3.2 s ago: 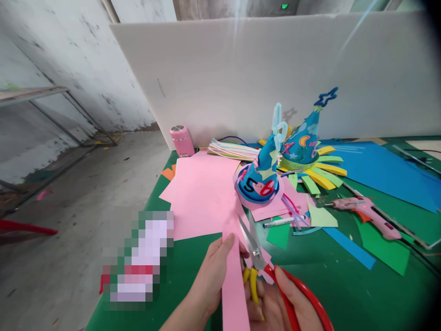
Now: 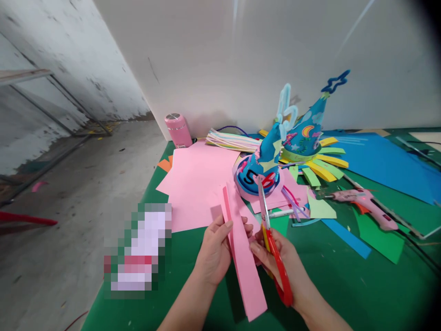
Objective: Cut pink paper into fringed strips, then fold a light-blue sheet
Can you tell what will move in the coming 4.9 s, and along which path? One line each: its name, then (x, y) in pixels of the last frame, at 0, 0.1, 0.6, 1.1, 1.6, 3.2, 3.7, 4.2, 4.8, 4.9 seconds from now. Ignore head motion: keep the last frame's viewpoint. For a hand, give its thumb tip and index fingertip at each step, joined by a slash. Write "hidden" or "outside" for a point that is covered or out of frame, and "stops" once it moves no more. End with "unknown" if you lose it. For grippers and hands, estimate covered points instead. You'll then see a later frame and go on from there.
red and yellow scissors: (269, 234) (268, 234) (264, 238) (269, 234) (272, 232) hidden hidden (260, 279) (251, 276) (251, 277)
folded pink paper strip: (242, 250) (243, 250) (244, 245) (246, 241) (249, 244) (212, 210) (207, 202) (211, 194) (210, 191) (208, 190)
left hand: (235, 222)/(240, 218) (235, 221)/(240, 218) (239, 225)/(241, 215) (238, 222)/(240, 211) (245, 225)/(247, 215) (207, 192)/(206, 190) (201, 197)/(214, 193) (209, 197)/(212, 202) (214, 198)/(215, 203) (210, 197)/(213, 204)

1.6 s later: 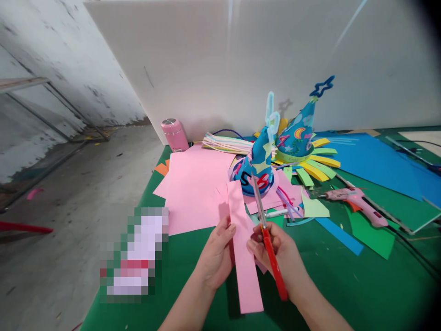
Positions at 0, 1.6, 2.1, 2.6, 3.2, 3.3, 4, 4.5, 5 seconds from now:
red and yellow scissors: (265, 232) hidden hidden (255, 278) (246, 275) (246, 277) (246, 278) (251, 274) (252, 270)
folded pink paper strip: (243, 245) (206, 212) (201, 204) (205, 197) (204, 193) (203, 193) (210, 203) (220, 211) (225, 216)
left hand: (239, 226)/(241, 216) (201, 194)/(200, 192) (195, 199)/(208, 195) (204, 199)/(207, 204) (209, 200)/(210, 205) (205, 199)/(207, 206) (207, 209)/(214, 214) (216, 214)/(221, 222) (220, 218)/(224, 230)

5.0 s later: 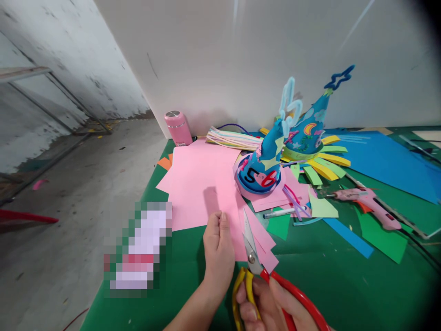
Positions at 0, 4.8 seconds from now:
folded pink paper strip: (231, 213) (231, 251)
left hand: (227, 215)/(230, 227) (225, 214)/(233, 217)
right hand: (273, 278)/(243, 302) (266, 283)/(237, 293)

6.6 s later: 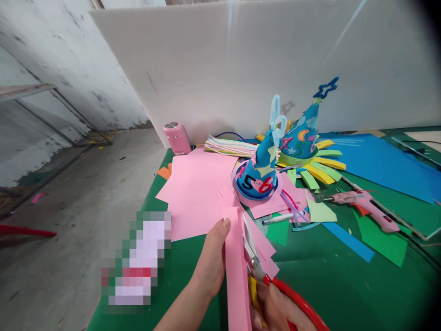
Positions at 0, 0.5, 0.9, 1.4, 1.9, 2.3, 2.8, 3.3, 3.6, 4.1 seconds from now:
red and yellow scissors: (260, 275) (261, 272) (265, 268) (266, 265) (267, 261) (259, 247) (251, 223) (253, 243) (261, 236) (255, 233)
folded pink paper strip: (236, 271) (241, 272) (243, 275) (243, 275) (239, 275) (239, 267) (218, 245) (229, 248) (237, 250) (243, 241)
left hand: (230, 221)/(240, 223) (233, 223)/(236, 236) (238, 229)/(242, 240) (238, 231)/(240, 242) (223, 212)/(230, 220) (227, 217)/(234, 225) (208, 220)/(214, 219) (213, 214)/(227, 217) (223, 211)/(234, 224) (248, 229)/(245, 217)
right hand: (268, 280)/(254, 312) (265, 275)/(245, 288) (268, 273)/(253, 294) (272, 267)/(256, 291) (249, 273)/(252, 266) (244, 255)/(250, 248) (242, 229)/(248, 220) (233, 261)/(242, 249) (242, 257)/(249, 246) (254, 250)/(256, 231)

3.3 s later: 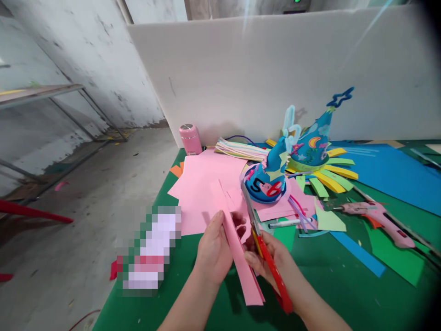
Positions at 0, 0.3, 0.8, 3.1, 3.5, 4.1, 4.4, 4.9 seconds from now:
red and yellow scissors: (260, 242) (268, 236) (263, 234) (266, 282) (256, 289) (262, 290) (264, 289) (264, 284)
folded pink paper strip: (237, 245) (245, 247) (251, 240) (229, 210) (222, 211) (229, 215) (229, 214) (235, 219)
left hand: (223, 212)/(236, 216) (233, 210)/(243, 222) (256, 228)/(253, 217) (230, 214)/(240, 215) (224, 213)/(228, 214) (227, 217)/(233, 216) (227, 216)/(233, 216) (231, 218)/(239, 221)
right hand: (241, 256)/(249, 247) (249, 253)/(256, 245) (260, 249)/(263, 231) (272, 293)/(256, 310) (262, 303)/(244, 320) (276, 291)/(247, 327) (278, 289)/(249, 326) (280, 285)/(250, 322)

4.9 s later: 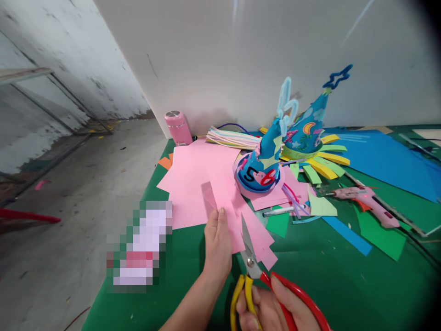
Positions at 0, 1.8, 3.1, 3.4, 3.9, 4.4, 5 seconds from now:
red and yellow scissors: (258, 273) (257, 271) (262, 263) (261, 265) (258, 271) (258, 269) (263, 267)
folded pink paper strip: (227, 211) (227, 226) (234, 224) (231, 220) (228, 221) (230, 225) (232, 228)
left hand: (223, 210)/(231, 212) (226, 209)/(232, 221) (234, 216)/(235, 222) (229, 214)/(233, 221) (225, 214)/(224, 229) (227, 218)/(226, 231) (231, 219)/(231, 228)
right hand: (274, 274)/(244, 312) (274, 267)/(242, 305) (276, 265)/(246, 301) (278, 267)/(246, 305) (277, 270)/(247, 315) (277, 269)/(242, 315) (287, 268)/(252, 315)

